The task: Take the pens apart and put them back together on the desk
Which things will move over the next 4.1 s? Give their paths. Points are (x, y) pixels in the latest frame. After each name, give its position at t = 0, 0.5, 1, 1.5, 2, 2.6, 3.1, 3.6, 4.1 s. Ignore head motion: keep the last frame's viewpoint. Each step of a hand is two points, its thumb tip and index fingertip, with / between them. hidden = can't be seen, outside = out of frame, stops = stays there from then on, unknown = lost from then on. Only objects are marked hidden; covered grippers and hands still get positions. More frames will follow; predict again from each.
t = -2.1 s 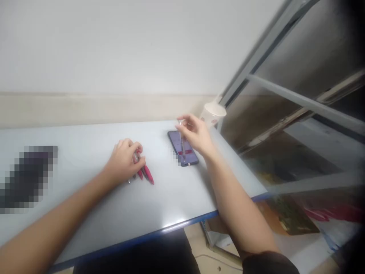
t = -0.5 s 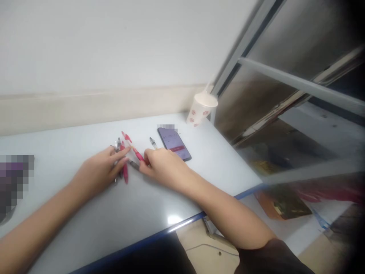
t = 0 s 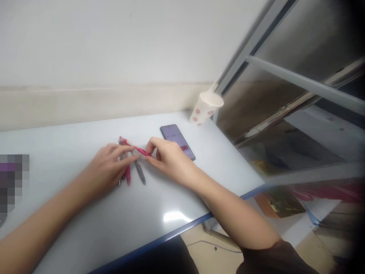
red click pen: (136, 148) (133, 151) (125, 164) (110, 149) (118, 152) (123, 163) (123, 160) (131, 149) (131, 150)
left hand: (124, 163)/(140, 158) (129, 168)/(131, 156) (119, 165)/(118, 168) (104, 155)/(99, 169) (111, 157)/(109, 170) (117, 164)/(114, 174) (118, 169)/(119, 181) (120, 166)/(119, 177) (119, 166)/(118, 177)
right hand: (146, 158)/(150, 156) (144, 156)/(149, 163) (134, 156)/(150, 180) (136, 151)/(136, 148) (131, 154)/(141, 165) (134, 159)/(140, 161) (139, 152)/(142, 146) (149, 134)/(152, 130) (148, 134)/(151, 131)

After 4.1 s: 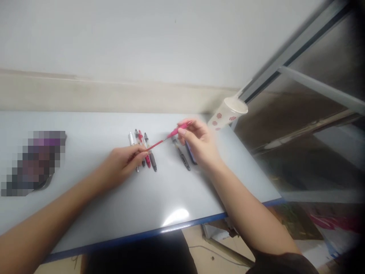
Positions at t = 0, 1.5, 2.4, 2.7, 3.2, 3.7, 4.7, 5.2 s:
red click pen: (163, 140) (151, 155) (161, 169) (169, 161) (181, 133) (179, 134) (199, 145) (193, 147)
left hand: (145, 154)/(142, 164) (145, 159)/(147, 162) (155, 164)/(163, 166) (156, 162)/(167, 161) (149, 156)/(150, 156) (149, 157)/(150, 158) (176, 165)/(178, 160) (174, 166)/(179, 157)
right hand: (177, 128)/(179, 126) (157, 157)/(161, 160) (153, 152)/(148, 149) (160, 144)/(157, 138) (172, 132)/(172, 119) (170, 127)/(169, 127) (185, 121)/(190, 119) (180, 122)/(184, 125)

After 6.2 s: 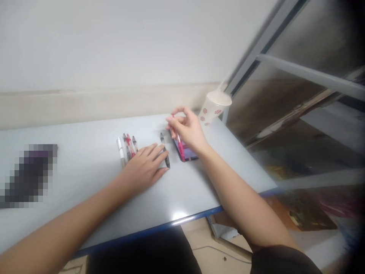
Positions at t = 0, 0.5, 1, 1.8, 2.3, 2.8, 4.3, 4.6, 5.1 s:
red click pen: (179, 141) (191, 136) (207, 132) (183, 145) (173, 149) (166, 150) (158, 154) (153, 156) (156, 155)
left hand: (167, 168)/(167, 153) (172, 169)/(176, 153) (174, 173)/(179, 150) (147, 160)/(148, 153) (137, 156)/(132, 155) (134, 149)/(129, 152) (141, 155)/(136, 156) (161, 180)/(161, 161) (164, 179)/(163, 161)
right hand: (164, 115)/(173, 116) (179, 105)/(182, 107) (190, 106)/(194, 102) (167, 121)/(175, 125) (159, 126)/(168, 121) (153, 126)/(162, 126) (144, 135)/(151, 136) (164, 136)/(165, 141) (166, 151)/(169, 156)

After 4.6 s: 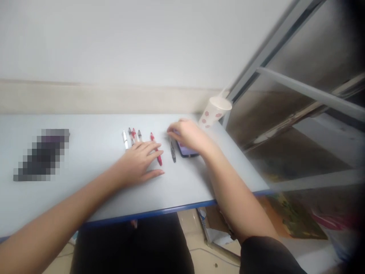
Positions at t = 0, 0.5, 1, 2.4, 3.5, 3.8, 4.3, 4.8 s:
black and clear click pen: (172, 148) (167, 146) (167, 146) (159, 141) (158, 146) stops
left hand: (162, 171)/(164, 155) (165, 170)/(165, 156) (167, 174)/(166, 156) (153, 164)/(154, 157) (157, 161)/(160, 149) (156, 161)/(160, 151) (149, 151)/(148, 148) (149, 146)/(143, 150)
right hand: (168, 133)/(168, 138) (169, 146)/(171, 151) (167, 147)/(169, 153) (161, 147)/(160, 143) (159, 144)/(157, 144) (158, 145)/(161, 142) (159, 145)/(158, 139) (159, 145)/(162, 146)

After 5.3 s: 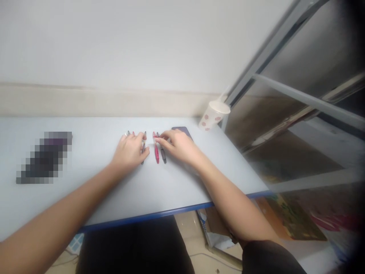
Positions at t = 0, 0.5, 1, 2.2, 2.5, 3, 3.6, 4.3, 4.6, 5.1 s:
black and clear click pen: (143, 147) (142, 133) (146, 135) (139, 147) (140, 145) (140, 143) (145, 140) (146, 137) stops
left hand: (146, 147)/(146, 144) (145, 134)/(132, 124) (136, 138)/(134, 127) (131, 154)/(123, 164) (130, 152)/(122, 162) (129, 150)/(128, 160) (132, 154)/(131, 162) (129, 151)/(123, 162) (128, 149)/(123, 160) (129, 150)/(127, 159)
right hand: (157, 138)/(161, 143) (137, 152)/(150, 157) (154, 135)/(160, 159) (151, 149)/(155, 147) (153, 143)/(160, 147) (153, 138)/(156, 142) (159, 133)/(164, 128) (164, 128)/(169, 122) (164, 127)/(170, 121) (159, 133)/(164, 128)

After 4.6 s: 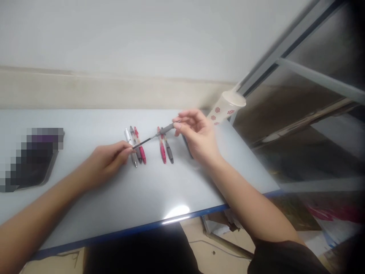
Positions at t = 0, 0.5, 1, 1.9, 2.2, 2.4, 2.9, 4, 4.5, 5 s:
black and clear click pen: (152, 137) (150, 138) (148, 148) (143, 155) (144, 158) (145, 157) (144, 158) (146, 159) (143, 155) (163, 154)
left hand: (131, 150)/(125, 162) (132, 151)/(130, 160) (137, 151)/(125, 174) (135, 158)/(139, 162) (135, 160)/(138, 162) (135, 159)/(138, 161) (134, 161)/(138, 162) (138, 162)/(140, 161) (137, 148)/(131, 148) (138, 147)/(136, 148)
right hand: (175, 124)/(181, 116) (167, 131)/(173, 124) (163, 142)/(169, 137) (154, 155)/(155, 159) (154, 156)/(160, 162) (152, 161)/(153, 153) (152, 161)/(155, 162) (149, 165)/(149, 159) (148, 168)/(147, 156) (158, 143)/(152, 130)

